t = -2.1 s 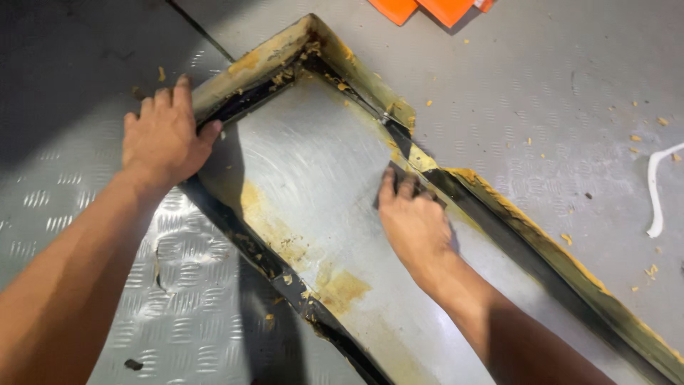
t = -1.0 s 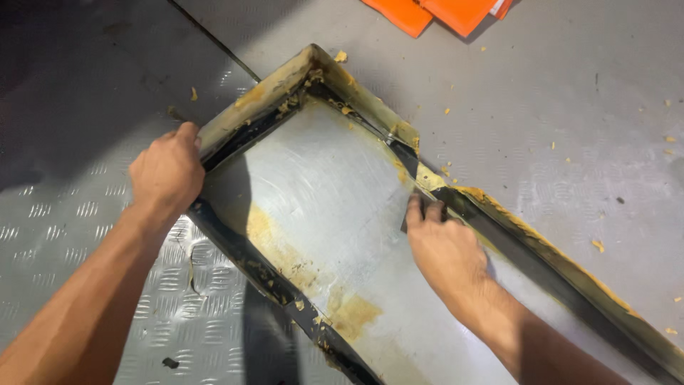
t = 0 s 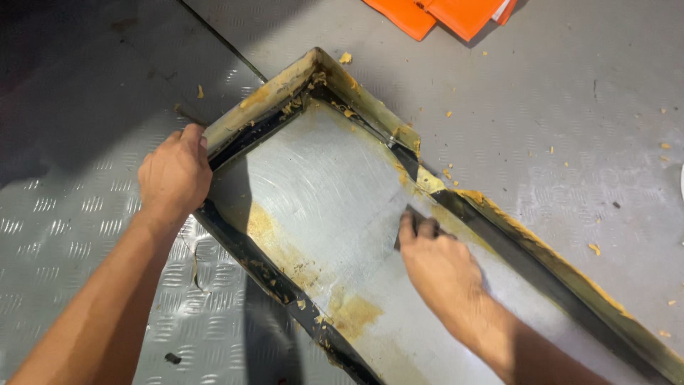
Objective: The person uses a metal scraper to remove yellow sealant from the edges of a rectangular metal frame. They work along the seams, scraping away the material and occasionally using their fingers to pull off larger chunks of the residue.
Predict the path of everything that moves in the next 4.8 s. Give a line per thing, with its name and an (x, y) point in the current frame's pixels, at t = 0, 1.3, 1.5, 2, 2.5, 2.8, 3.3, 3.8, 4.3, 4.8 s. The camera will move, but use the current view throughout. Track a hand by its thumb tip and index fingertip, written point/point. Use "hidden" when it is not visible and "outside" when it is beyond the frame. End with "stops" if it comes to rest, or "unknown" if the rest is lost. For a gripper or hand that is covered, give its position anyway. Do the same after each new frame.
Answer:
flat metal scraper blade: (415, 225) (387, 188) (389, 190) (398, 197) (409, 225) (436, 273) (496, 346) (506, 370) (639, 335) (643, 358)
left hand: (202, 141)/(202, 136) (203, 145)/(202, 142) (202, 146)/(201, 140) (201, 145)/(200, 142) (208, 147)/(199, 144) (220, 149)/(195, 125) (424, 229)/(413, 182) (442, 282)/(439, 229) (550, 284)/(558, 263) (600, 316)/(609, 311)
right hand: (429, 243)/(414, 202) (395, 210)/(393, 175) (387, 212)/(392, 178) (402, 225)/(398, 190) (420, 247)/(406, 209) (436, 298)/(414, 252) (500, 370)/(475, 319) outside/(509, 356) (644, 351)/(650, 333) (645, 372)/(654, 361)

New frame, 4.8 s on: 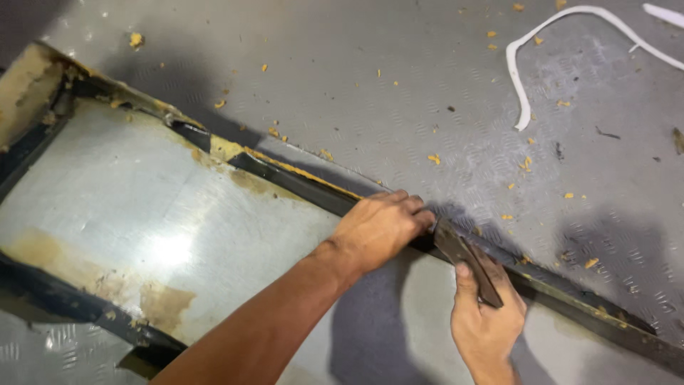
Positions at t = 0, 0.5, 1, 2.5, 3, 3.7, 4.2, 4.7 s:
flat metal scraper blade: (466, 260) (520, 290) (489, 279) (560, 325) (579, 333) (513, 302) (500, 304) (528, 315)
left hand: (412, 233)/(422, 226) (422, 247)/(417, 238) (433, 246)/(440, 241) (421, 244)/(429, 237) (468, 265)/(474, 260) (360, 213)/(353, 201) (377, 221)/(374, 209) (382, 231)/(393, 220)
right hand: (466, 273)/(478, 260) (529, 299)/(538, 294) (490, 290)/(503, 279) (563, 328)/(564, 329) (575, 338)/(574, 343) (503, 302)/(522, 291) (495, 297)/(510, 286) (522, 320)/(534, 309)

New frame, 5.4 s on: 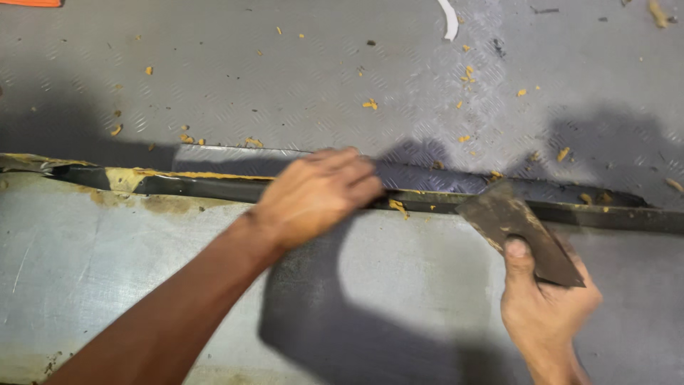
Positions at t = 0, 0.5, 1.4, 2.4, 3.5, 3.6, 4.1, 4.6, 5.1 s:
flat metal scraper blade: (518, 232) (483, 236) (434, 220) (471, 227) (428, 228) (428, 227) (419, 220) (447, 228) (456, 241)
left hand: (361, 194)/(375, 181) (358, 200)/(370, 188) (334, 194)/(338, 178) (352, 188)/(346, 185) (357, 186)/(339, 187) (358, 187)/(338, 189) (355, 187)/(349, 181) (357, 188)/(362, 180) (365, 188)/(366, 178)
right hand: (513, 241)/(528, 227) (480, 243)/(495, 223) (438, 224)/(451, 199) (471, 229)/(483, 209) (445, 223)/(456, 202) (443, 222)/(455, 201) (427, 220)/(436, 199) (455, 241)/(476, 218) (471, 250)/(475, 239)

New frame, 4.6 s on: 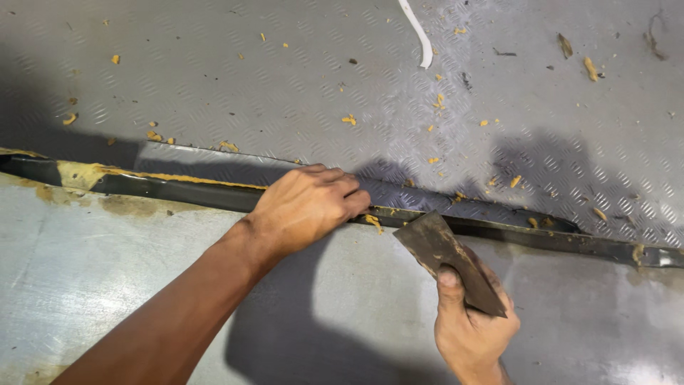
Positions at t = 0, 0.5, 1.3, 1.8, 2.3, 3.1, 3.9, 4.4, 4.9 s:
flat metal scraper blade: (447, 260) (446, 269) (400, 305) stops
left hand: (348, 208)/(353, 201) (357, 210)/(357, 199) (357, 208)/(364, 200) (262, 201)/(294, 182) (196, 186)/(221, 175) (197, 198)/(192, 182) (189, 199)/(187, 177) (214, 208)/(205, 187) (364, 224)/(376, 212)
right hand: (442, 268)/(460, 246) (452, 276)/(454, 265) (426, 221)/(441, 203) (506, 225)/(511, 221) outside outside outside unknown

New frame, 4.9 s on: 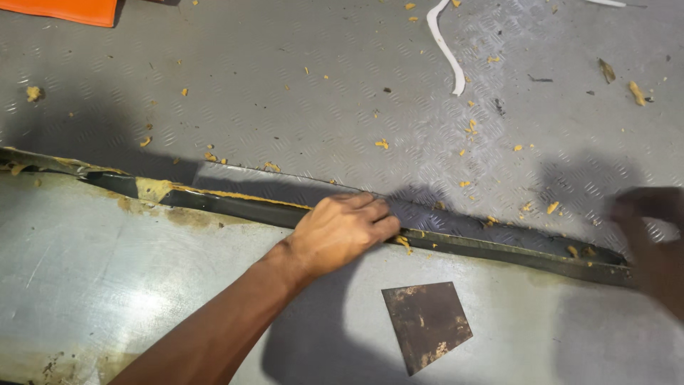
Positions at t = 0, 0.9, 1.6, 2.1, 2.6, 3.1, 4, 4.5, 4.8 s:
flat metal scraper blade: (426, 324) (426, 324) (443, 320) (449, 310) (455, 274) (443, 252) (213, 190) (482, 238) (488, 243)
left hand: (378, 234)/(389, 224) (296, 220)/(310, 207) (365, 248)/(379, 218) (244, 214)/(259, 199) (320, 223)/(322, 209) (260, 207)/(263, 195) (105, 200)/(99, 194) (200, 197)/(199, 192) (207, 196)/(203, 191)

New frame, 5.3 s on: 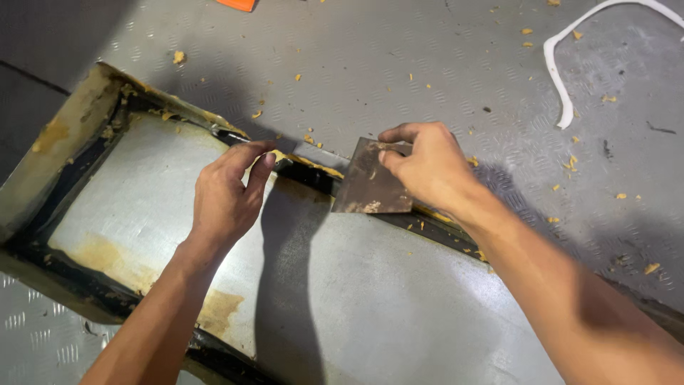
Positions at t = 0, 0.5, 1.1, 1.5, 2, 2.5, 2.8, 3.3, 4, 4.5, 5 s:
flat metal scraper blade: (371, 180) (544, 187) (468, 223) (471, 224) (357, 169) (451, 202) (574, 229) (549, 279) (490, 238) (305, 231) (537, 260)
left hand: (271, 155)/(271, 146) (255, 153)/(262, 146) (215, 160)/(231, 155) (205, 165)/(218, 158) (223, 180)/(231, 171) (244, 165)/(249, 158) (312, 172)/(308, 146) (334, 211)/(361, 172) (288, 188)/(293, 145) (213, 146)/(214, 105) (236, 186)/(243, 142)
right hand: (387, 158)/(389, 140) (565, 207)/(559, 189) (523, 248)/(447, 235) (521, 250)/(450, 236) (387, 201)/(322, 187) (483, 228)/(419, 216) (605, 266)/(578, 227) (565, 307)/(612, 267) (465, 235)/(540, 219) (329, 251)/(347, 211) (501, 260)/(579, 255)

